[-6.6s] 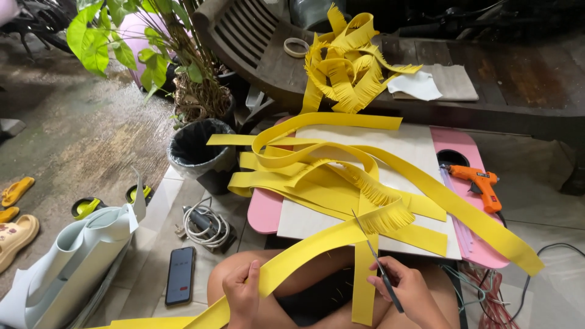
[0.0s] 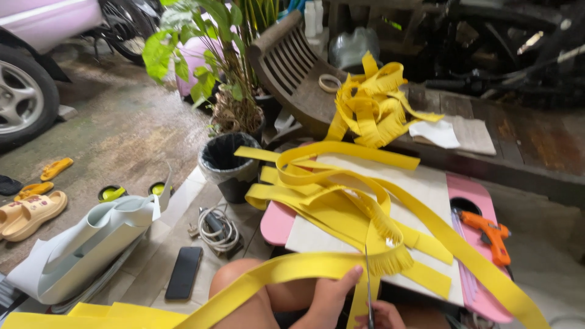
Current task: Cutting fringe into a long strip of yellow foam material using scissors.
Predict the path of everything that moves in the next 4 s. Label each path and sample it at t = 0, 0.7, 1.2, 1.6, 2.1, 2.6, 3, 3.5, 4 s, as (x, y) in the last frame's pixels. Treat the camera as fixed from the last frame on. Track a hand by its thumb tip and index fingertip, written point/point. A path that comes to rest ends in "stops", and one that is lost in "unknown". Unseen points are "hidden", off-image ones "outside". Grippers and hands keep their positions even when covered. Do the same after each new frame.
left hand: (356, 272)/(354, 267) (351, 261)/(347, 254) (352, 269)/(353, 268) (351, 270)/(353, 269) (351, 269)/(353, 268) (353, 273)/(356, 275) (349, 264)/(350, 267) stops
right hand: (366, 324)/(368, 305) outside/(364, 306) (369, 319)/(356, 292) (366, 317)/(355, 295) (363, 316)/(353, 297) (362, 314)/(355, 295) (364, 325)/(349, 299) (356, 321)/(351, 301) (361, 324)/(354, 305)

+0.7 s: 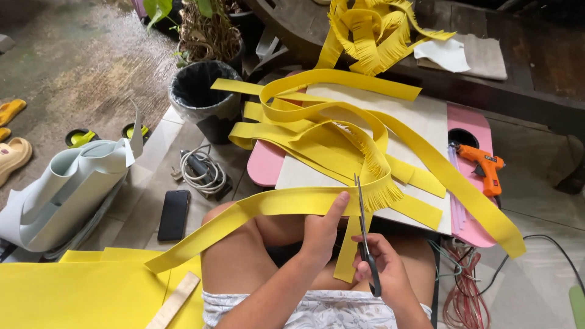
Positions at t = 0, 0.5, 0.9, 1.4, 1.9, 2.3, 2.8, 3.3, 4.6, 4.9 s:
left hand: (343, 199)/(339, 192) (345, 207)/(346, 206) (344, 208)/(345, 207) (344, 208)/(346, 206) (346, 212)/(348, 212) (342, 203)/(342, 205) stops
right hand: (360, 263)/(355, 240) (362, 254)/(348, 228) (358, 253)/(346, 231) (355, 252)/(345, 233) (354, 249)/(346, 232) (356, 260)/(340, 236) (348, 256)/(342, 237) (353, 258)/(345, 240) (342, 257)/(344, 244) (341, 260)/(344, 243)

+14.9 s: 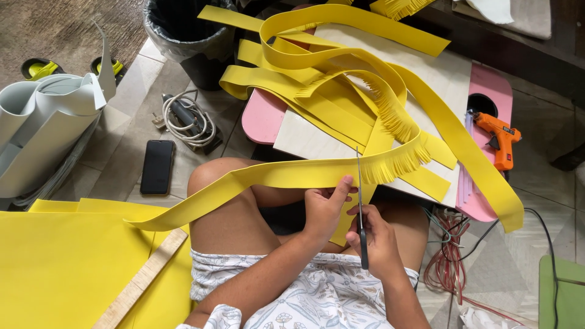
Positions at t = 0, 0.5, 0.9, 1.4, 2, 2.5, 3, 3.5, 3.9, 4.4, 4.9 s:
right hand: (342, 236)/(351, 216) (342, 235)/(352, 215) (340, 231)/(352, 216) (341, 229)/(351, 217) (341, 232)/(349, 218) (341, 233)/(349, 219) (339, 233)/(352, 216) (356, 234)/(346, 220) (348, 233)/(347, 217) stops

